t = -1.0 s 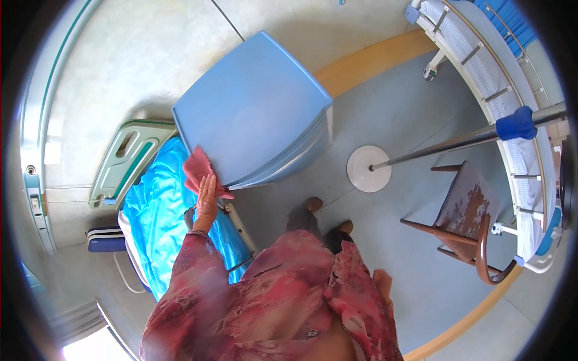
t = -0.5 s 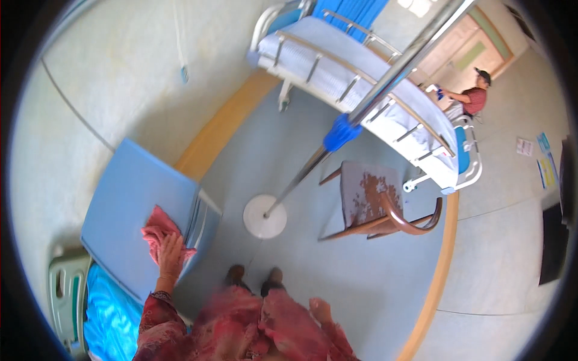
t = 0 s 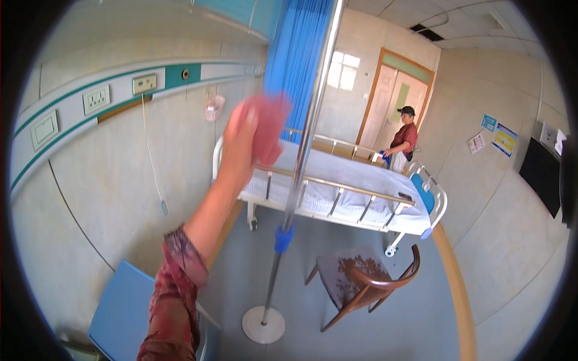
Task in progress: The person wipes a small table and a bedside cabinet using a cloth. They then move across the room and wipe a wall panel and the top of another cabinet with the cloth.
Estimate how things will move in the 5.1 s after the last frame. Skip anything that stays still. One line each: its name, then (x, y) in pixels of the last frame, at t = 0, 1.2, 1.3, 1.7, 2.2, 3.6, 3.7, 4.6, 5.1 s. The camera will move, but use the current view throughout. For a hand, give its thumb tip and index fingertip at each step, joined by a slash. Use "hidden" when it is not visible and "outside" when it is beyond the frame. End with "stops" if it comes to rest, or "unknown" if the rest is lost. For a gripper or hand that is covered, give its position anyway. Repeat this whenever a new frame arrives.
pink-red cloth: (265, 126) (311, 154) (312, 171) (299, 214) (292, 219) (286, 217) (283, 214) (266, 223) (333, 306)
left hand: (253, 110)/(260, 101) (312, 129)/(301, 117) (311, 151)/(301, 140) (298, 203)/(289, 192) (291, 207)/(280, 197) (285, 209)/(272, 198) (281, 207)/(270, 197) (260, 228)/(249, 215) (336, 303)/(335, 298)
right hand: (318, 360)/outside outside outside outside outside outside outside outside (332, 310)/(326, 302)

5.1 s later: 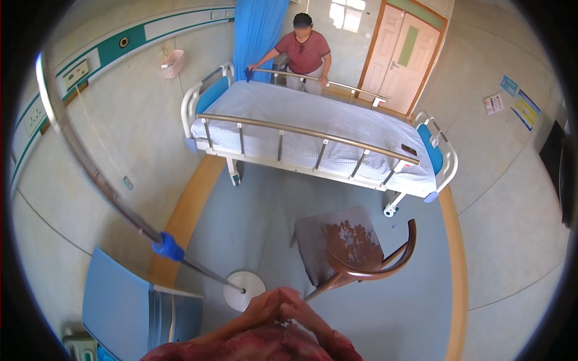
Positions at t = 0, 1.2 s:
pink-red cloth: (284, 301) (348, 263)
left hand: (282, 302)/(286, 293) (353, 276)/(365, 266)
right hand: (284, 305)/(280, 291) (360, 282)/(361, 280)

